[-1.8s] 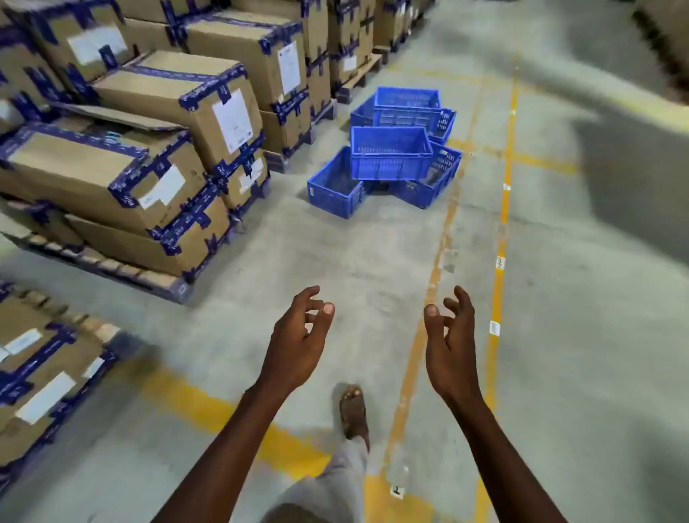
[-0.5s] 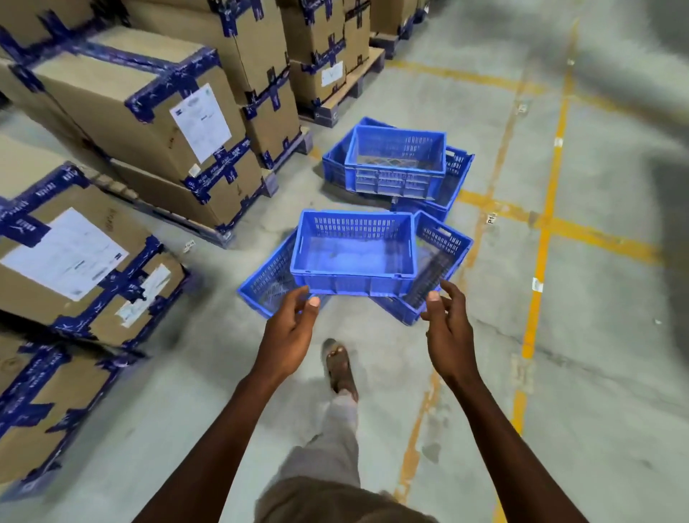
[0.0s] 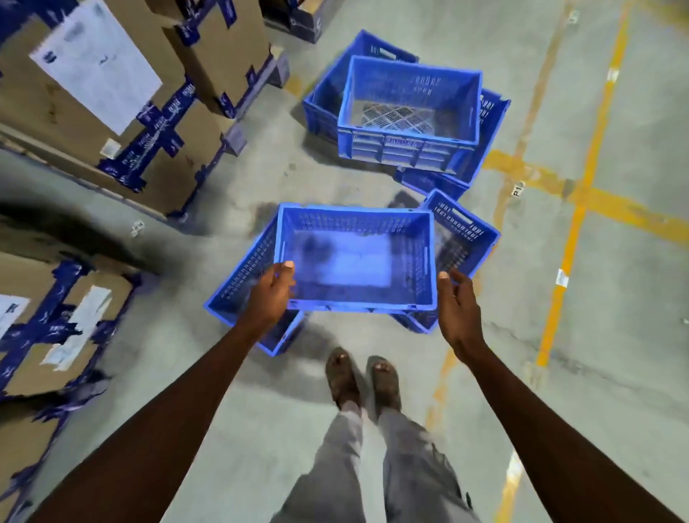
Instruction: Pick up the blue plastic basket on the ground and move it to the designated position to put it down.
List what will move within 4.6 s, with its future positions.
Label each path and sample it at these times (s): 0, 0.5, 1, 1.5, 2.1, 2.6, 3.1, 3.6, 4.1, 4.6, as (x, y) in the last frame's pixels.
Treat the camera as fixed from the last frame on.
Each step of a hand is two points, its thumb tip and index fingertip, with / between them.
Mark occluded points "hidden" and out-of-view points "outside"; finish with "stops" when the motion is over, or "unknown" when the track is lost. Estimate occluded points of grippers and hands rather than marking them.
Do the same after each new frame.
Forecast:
blue plastic basket with solid bottom: (356, 259) (351, 260) (353, 263) (340, 319) outside outside hidden hidden hidden outside
left hand: (289, 266)/(292, 280) (287, 230)/(286, 243) (279, 231)/(286, 251) (193, 321)/(217, 353) outside unknown
right hand: (446, 276)/(447, 275) (422, 232)/(424, 249) (432, 236)/(426, 257) (453, 238)/(455, 276) outside outside unknown

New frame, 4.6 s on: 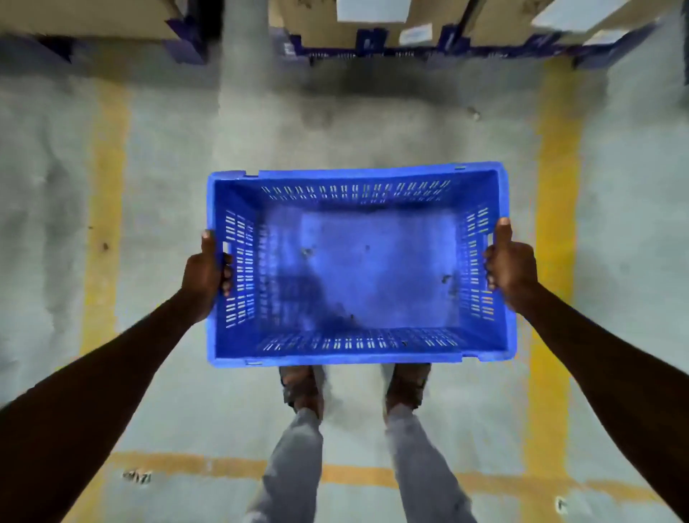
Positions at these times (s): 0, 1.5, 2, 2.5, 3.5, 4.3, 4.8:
blue plastic basket with solid bottom: (360, 265) (379, 240) stops

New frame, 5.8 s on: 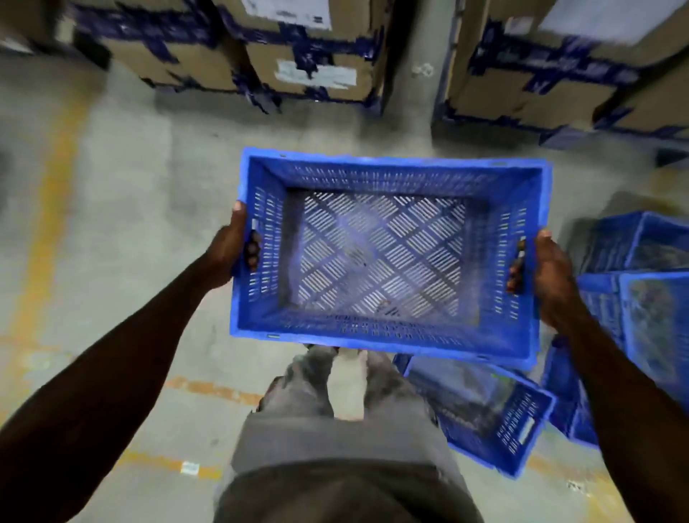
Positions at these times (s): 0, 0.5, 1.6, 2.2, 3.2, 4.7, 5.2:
blue plastic basket with lattice bottom: (388, 257) (211, 299) outside outside outside outside outside
left hand: (237, 200)/(255, 241) outside outside outside outside outside outside
right hand: (547, 225)/(519, 247) (285, 215)/(294, 249) outside outside outside outside outside

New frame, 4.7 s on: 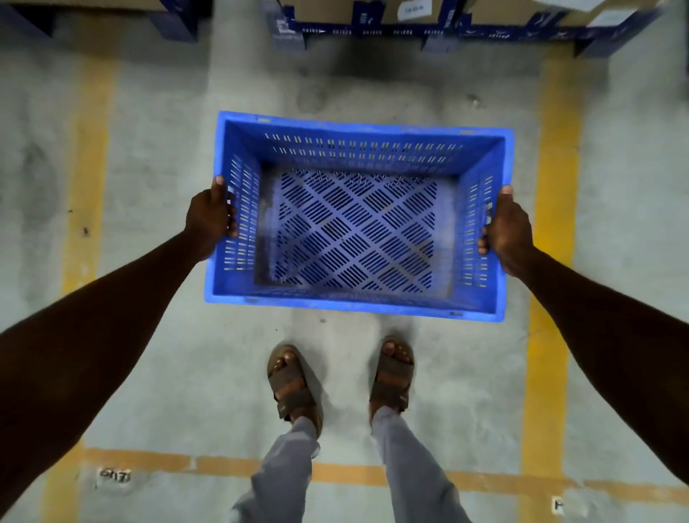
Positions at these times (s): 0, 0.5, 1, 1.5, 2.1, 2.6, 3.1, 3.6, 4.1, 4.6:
left hand: (224, 174)/(235, 203) (303, 274)/(286, 245) unknown
right hand: (506, 186)/(487, 218) (654, 332)/(675, 309) unknown

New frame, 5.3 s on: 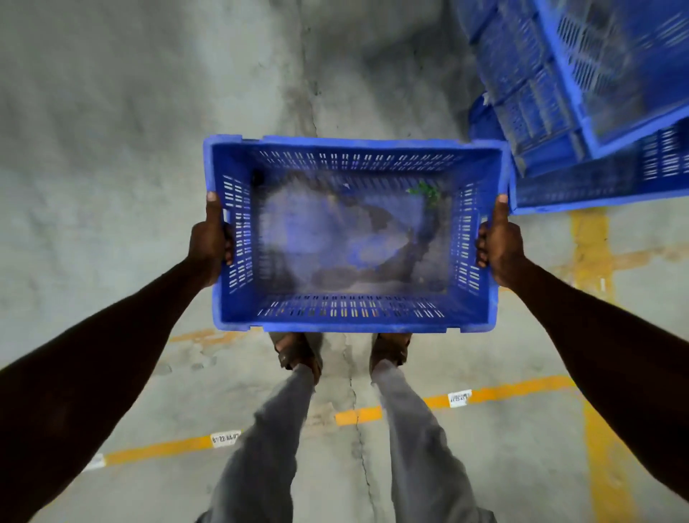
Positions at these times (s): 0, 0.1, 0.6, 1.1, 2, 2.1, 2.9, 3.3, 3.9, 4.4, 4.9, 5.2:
stained blue plastic basket with green mark: (356, 234) (350, 245) (65, 519) hidden hidden hidden hidden hidden hidden hidden outside outside
left hand: (213, 192)/(227, 236) (175, 198)/(194, 249) unknown
right hand: (502, 194)/(485, 235) (523, 189)/(503, 235) unknown

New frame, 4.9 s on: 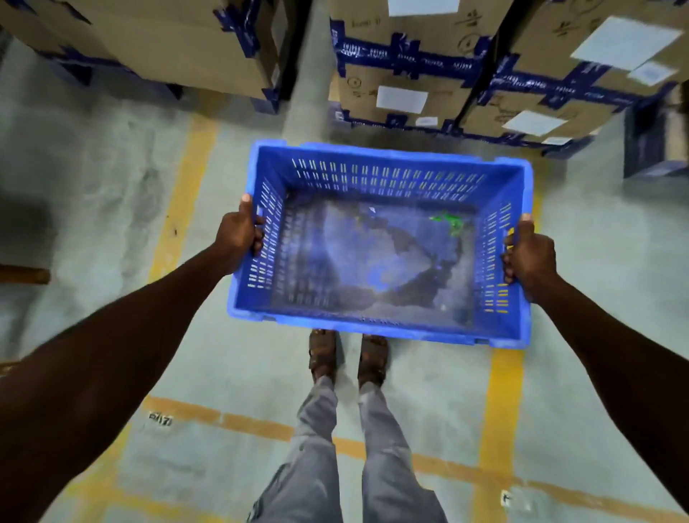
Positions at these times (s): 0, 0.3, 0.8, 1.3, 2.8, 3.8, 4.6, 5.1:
stained blue plastic basket with green mark: (384, 245) (376, 223) (376, 233) (378, 230) outside hidden hidden hidden
left hand: (246, 193)/(261, 225) (260, 183)/(271, 210) (270, 191)/(279, 218) (275, 183)/(284, 211) outside outside outside outside
right hand: (528, 212)/(508, 244) (501, 199)/(484, 230) (498, 218)/(482, 245) (501, 217)/(485, 243) outside outside unknown

